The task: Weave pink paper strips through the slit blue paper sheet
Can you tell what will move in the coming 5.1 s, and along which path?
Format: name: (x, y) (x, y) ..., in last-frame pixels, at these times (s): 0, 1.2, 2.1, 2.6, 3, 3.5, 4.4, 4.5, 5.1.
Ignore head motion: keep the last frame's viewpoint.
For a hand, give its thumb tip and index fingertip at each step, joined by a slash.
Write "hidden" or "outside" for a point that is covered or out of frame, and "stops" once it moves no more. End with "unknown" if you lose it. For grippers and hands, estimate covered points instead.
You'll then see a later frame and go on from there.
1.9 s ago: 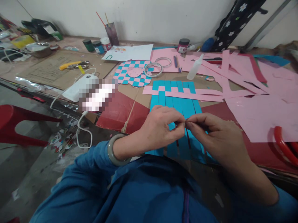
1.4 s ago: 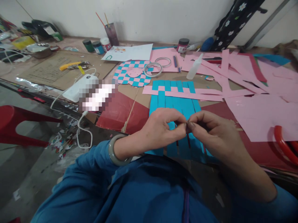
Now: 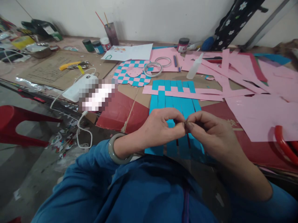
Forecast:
small piece of white double-sided tape: (185, 123) (185, 123) (187, 124) (188, 121) (185, 123) (183, 124) (183, 120) (181, 119) (183, 121)
left hand: (182, 125)/(182, 130) (182, 124)/(182, 128) (184, 126)/(183, 130) (188, 122)/(186, 127) (183, 126)/(181, 130) (182, 127)/(181, 132) (189, 120)/(181, 124) (188, 116)/(181, 122) (187, 125)/(181, 127)
right hand: (184, 122)/(187, 128) (184, 121)/(187, 127) (186, 123)/(188, 129) (185, 121)/(189, 126) (185, 125)/(186, 129) (180, 126)/(186, 131) (188, 119)/(184, 119) (188, 121)/(181, 118) (189, 125)/(180, 123)

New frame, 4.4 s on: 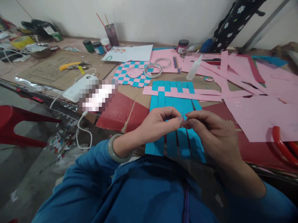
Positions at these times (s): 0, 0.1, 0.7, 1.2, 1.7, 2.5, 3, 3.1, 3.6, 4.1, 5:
small piece of white double-sided tape: (183, 120) (180, 119) (183, 122) (198, 78) (189, 89) (189, 98) (189, 99) (189, 99) (190, 99) (190, 100) (192, 99)
left hand: (189, 120)/(181, 124) (188, 116)/(180, 123) (187, 125)/(181, 127) (195, 77)/(195, 84) (188, 88)/(186, 91) (191, 98)/(187, 103) stops
right hand: (188, 119)/(184, 120) (188, 121)/(181, 118) (189, 125)/(180, 124) (221, 86)/(213, 76) (189, 89)/(187, 91) (189, 100)/(189, 101) (189, 101)/(189, 102) (189, 101)/(189, 102) (191, 100)/(190, 100) (191, 102)/(189, 103) (190, 98)/(194, 103)

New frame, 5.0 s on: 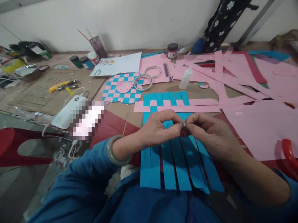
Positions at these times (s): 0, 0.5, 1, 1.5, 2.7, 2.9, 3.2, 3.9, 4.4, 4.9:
small piece of white double-sided tape: (184, 125) (185, 122) (185, 121) (183, 123) (182, 123) (181, 124) (181, 123) (189, 118) (187, 117) (184, 116)
left hand: (183, 126)/(180, 131) (186, 124)/(180, 129) (186, 121)/(180, 125) (181, 123)/(181, 127) (178, 125)/(180, 129) (176, 126)/(178, 130) (176, 125)/(177, 129) (185, 126)/(181, 128) (183, 123)/(187, 121) (181, 121)/(181, 125)
right hand: (181, 124)/(187, 129) (181, 124)/(188, 129) (184, 121)/(188, 128) (185, 124)/(185, 128) (183, 124)/(183, 128) (182, 125)/(182, 129) (181, 123)/(184, 128) (189, 115)/(194, 120) (185, 115)/(190, 119) (189, 109)/(187, 112)

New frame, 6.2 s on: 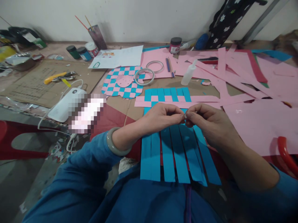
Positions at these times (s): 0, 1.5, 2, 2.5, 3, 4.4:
right hand: (184, 113)/(188, 118) (185, 110)/(189, 116) (183, 111)/(187, 117) (194, 106)/(195, 106) (187, 116)/(184, 119) (184, 117)/(184, 121)

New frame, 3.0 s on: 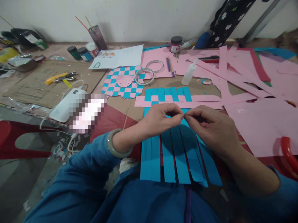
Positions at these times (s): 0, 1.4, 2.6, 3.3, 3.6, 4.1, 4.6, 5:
small piece of white double-sided tape: (183, 115) (184, 116) (185, 114) (186, 119) (191, 121) (182, 110) (179, 105) (178, 105)
left hand: (181, 116)/(182, 120) (183, 115)/(182, 119) (185, 114)/(182, 119) (183, 110)/(184, 104) (190, 115)/(184, 118) (179, 111)/(181, 113) (177, 109)/(181, 110) (176, 109)/(179, 112)
right hand: (187, 116)/(184, 119) (185, 117)/(185, 121) (185, 114)/(182, 114) (184, 113)/(193, 123) (194, 107)/(194, 123) (186, 114)/(177, 110) (184, 117)/(172, 105) (184, 117)/(171, 107)

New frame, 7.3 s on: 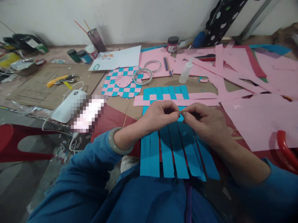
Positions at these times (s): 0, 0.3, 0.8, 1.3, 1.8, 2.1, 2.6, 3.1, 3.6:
right hand: (185, 113)/(181, 116) (184, 114)/(182, 116) (183, 111)/(178, 116) (185, 113)/(180, 116) (183, 111)/(181, 115) (183, 112)/(181, 116) (182, 108)/(184, 114) stops

